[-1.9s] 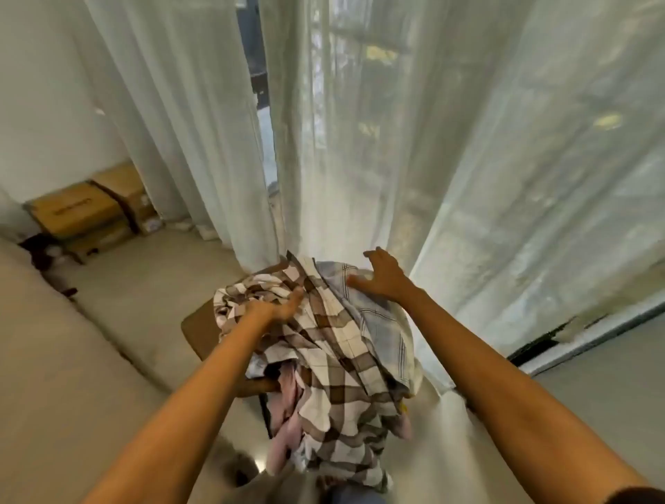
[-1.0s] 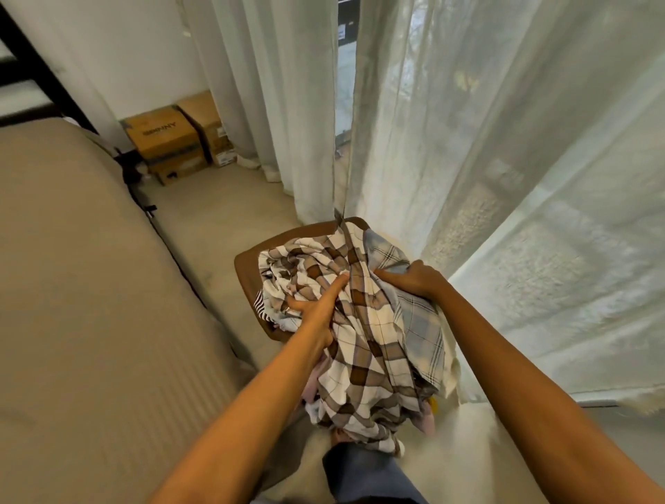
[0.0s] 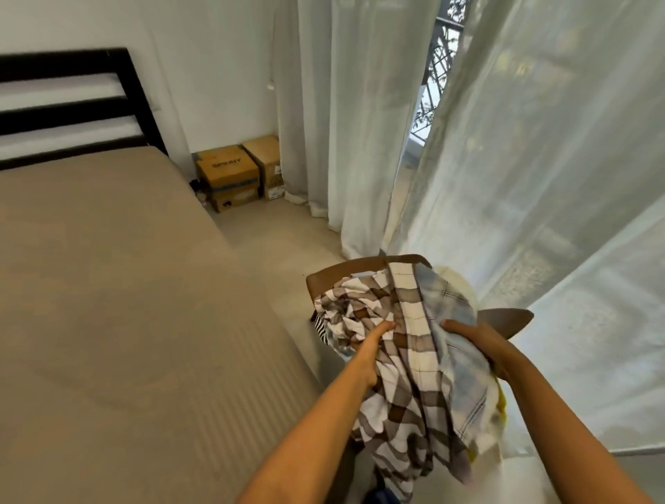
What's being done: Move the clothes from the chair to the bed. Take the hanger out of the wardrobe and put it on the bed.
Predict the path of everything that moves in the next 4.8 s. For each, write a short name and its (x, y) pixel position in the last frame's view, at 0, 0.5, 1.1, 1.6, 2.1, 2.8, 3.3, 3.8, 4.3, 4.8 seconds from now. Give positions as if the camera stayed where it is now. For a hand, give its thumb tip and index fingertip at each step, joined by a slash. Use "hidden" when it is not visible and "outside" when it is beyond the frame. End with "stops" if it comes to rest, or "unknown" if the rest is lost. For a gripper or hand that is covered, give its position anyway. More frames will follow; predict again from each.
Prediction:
pile of mixed clothes: (410, 358) (191, 294) outside outside outside outside (30, 293) outside hidden hidden
blue plaid shirt: (459, 348) (251, 264) outside (24, 304) (21, 304) (6, 260) (46, 287) outside hidden hidden
left hand: (398, 313)/(393, 324) (195, 225)/(204, 234) outside (28, 308)/outside outside (45, 312)/(69, 311) (96, 359)/(92, 366) (162, 309)/(150, 321) outside unknown
right hand: (436, 316)/(449, 309) (267, 227)/(289, 207) outside (34, 304)/(64, 251) (78, 313)/(110, 274) (69, 248)/(72, 245) (118, 316)/(133, 302) (165, 337)/(166, 300) unknown

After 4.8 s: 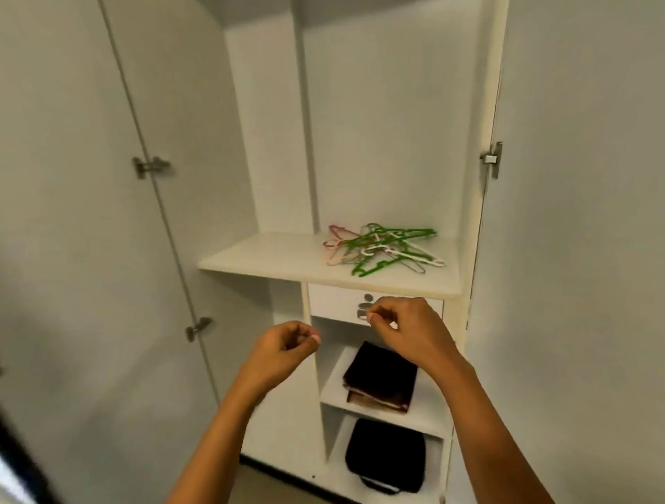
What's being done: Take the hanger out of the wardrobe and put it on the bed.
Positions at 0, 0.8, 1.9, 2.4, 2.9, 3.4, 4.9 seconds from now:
bunch of colorful hangers: (381, 247) (381, 247) (374, 244) (367, 232) (359, 232) (361, 251) (378, 252)
left hand: (317, 341)/(319, 342) (333, 250)/(334, 251) (352, 224)/(353, 226) (345, 215)/(348, 218) (330, 206)/(333, 209) (332, 226)/(325, 242) (354, 234)/(347, 243)
right hand: (370, 316)/(365, 317) (362, 252)/(361, 254) (390, 241)/(391, 243) (380, 214)/(375, 213) (353, 208)/(351, 210) (358, 242)/(356, 244) (368, 246)/(399, 238)

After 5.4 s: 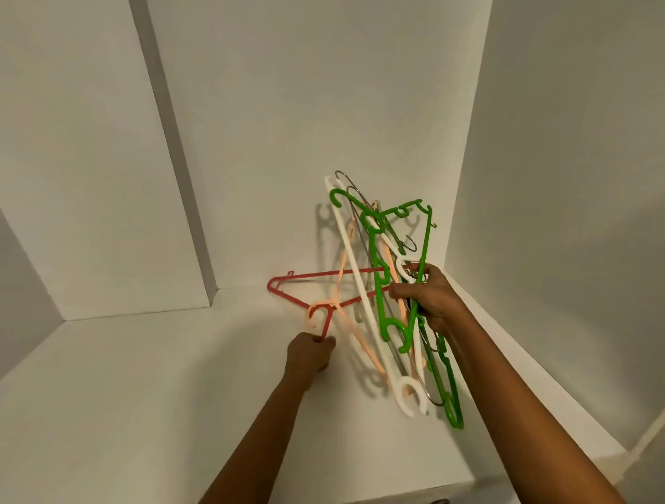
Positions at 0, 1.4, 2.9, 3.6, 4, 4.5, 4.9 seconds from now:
bunch of colorful hangers: (376, 296) (341, 298) hidden hidden hidden hidden hidden
left hand: (327, 333)/(328, 349) (342, 267)/(350, 257) unknown
right hand: (388, 295)/(404, 271) (345, 325)/(356, 273) unknown

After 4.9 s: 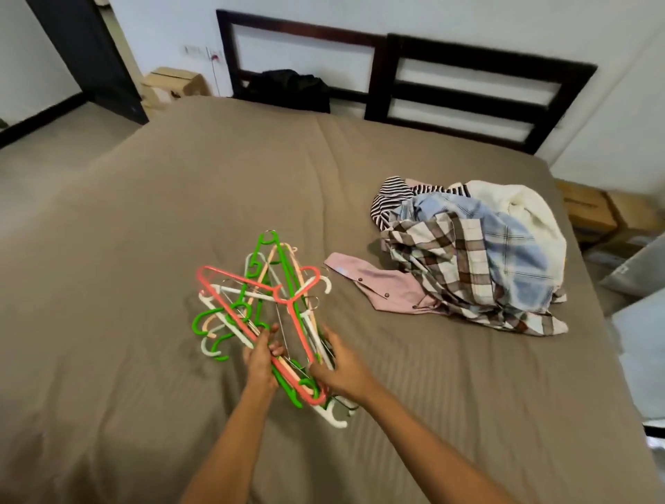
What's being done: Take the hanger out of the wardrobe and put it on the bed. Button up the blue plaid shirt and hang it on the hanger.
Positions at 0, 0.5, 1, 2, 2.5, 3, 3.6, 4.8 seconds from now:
blue plaid shirt: (504, 249) (504, 249) (504, 249) (482, 250) (442, 291) (492, 285) (618, 307) (588, 372)
bunch of colorful hangers: (272, 322) (257, 301) (238, 282) stops
left hand: (271, 333)/(268, 335) (248, 309)/(245, 316) (323, 316)/(296, 309) (483, 313)/(488, 316) (461, 279)/(449, 269) (501, 208)/(499, 223) (545, 315)/(552, 320) (556, 441)/(532, 419)
right hand: (306, 362)/(316, 325) (318, 384)/(328, 356) (432, 339)/(438, 332) (520, 294)/(515, 297) (520, 357)/(516, 331) (557, 270)/(552, 253) outside outside

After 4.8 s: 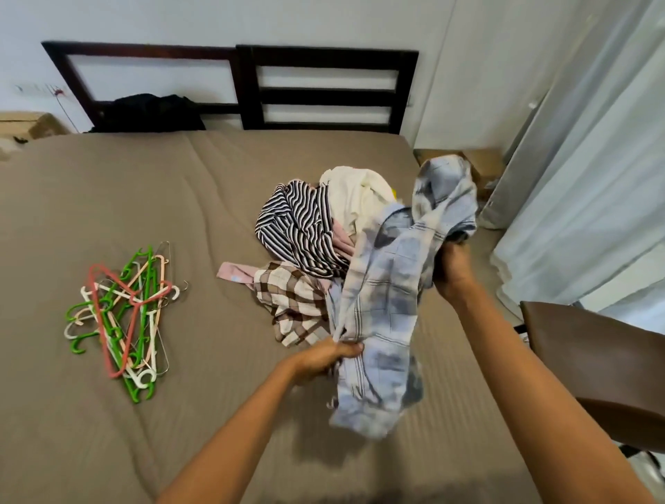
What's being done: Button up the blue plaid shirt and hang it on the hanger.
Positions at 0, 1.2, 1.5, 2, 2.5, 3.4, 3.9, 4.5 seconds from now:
blue plaid shirt: (393, 296) (372, 366) (370, 388) (359, 366) (388, 378) (412, 362) (343, 320) (345, 328)
left hand: (368, 356)/(366, 346) (353, 291)/(356, 291) (342, 283)/(340, 280) (312, 253)/(315, 260) (359, 228)/(369, 240) (301, 334)/(315, 330) (339, 201)/(319, 197) (320, 405)/(308, 388)
right hand: (430, 233)/(418, 221) (434, 254)/(433, 255) (364, 297)/(366, 285) (373, 246)/(371, 241) (348, 280)/(364, 244) (420, 305)/(410, 300) (357, 204)/(386, 187) (387, 386)/(385, 373)

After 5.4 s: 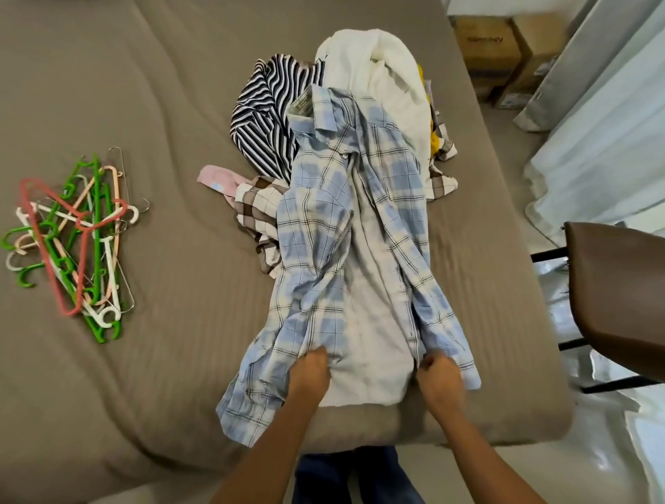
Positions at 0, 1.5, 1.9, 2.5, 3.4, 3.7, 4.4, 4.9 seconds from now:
blue plaid shirt: (348, 265) (349, 269) (357, 278) (353, 303) (348, 309) (351, 304) (352, 306) (355, 301)
left hand: (324, 362)/(322, 352) (329, 354)/(333, 346) (344, 358)/(357, 361) (353, 393)/(355, 383) (369, 403)/(357, 409) (375, 409)/(363, 396) (372, 404)/(372, 405) (376, 406)/(377, 393)
right hand: (425, 365)/(425, 365) (410, 342)/(410, 342) (379, 373)/(383, 375) (374, 401)/(381, 403) (371, 416)/(370, 410) (377, 411)/(378, 414) (378, 413)/(379, 418) (363, 381)/(378, 368)

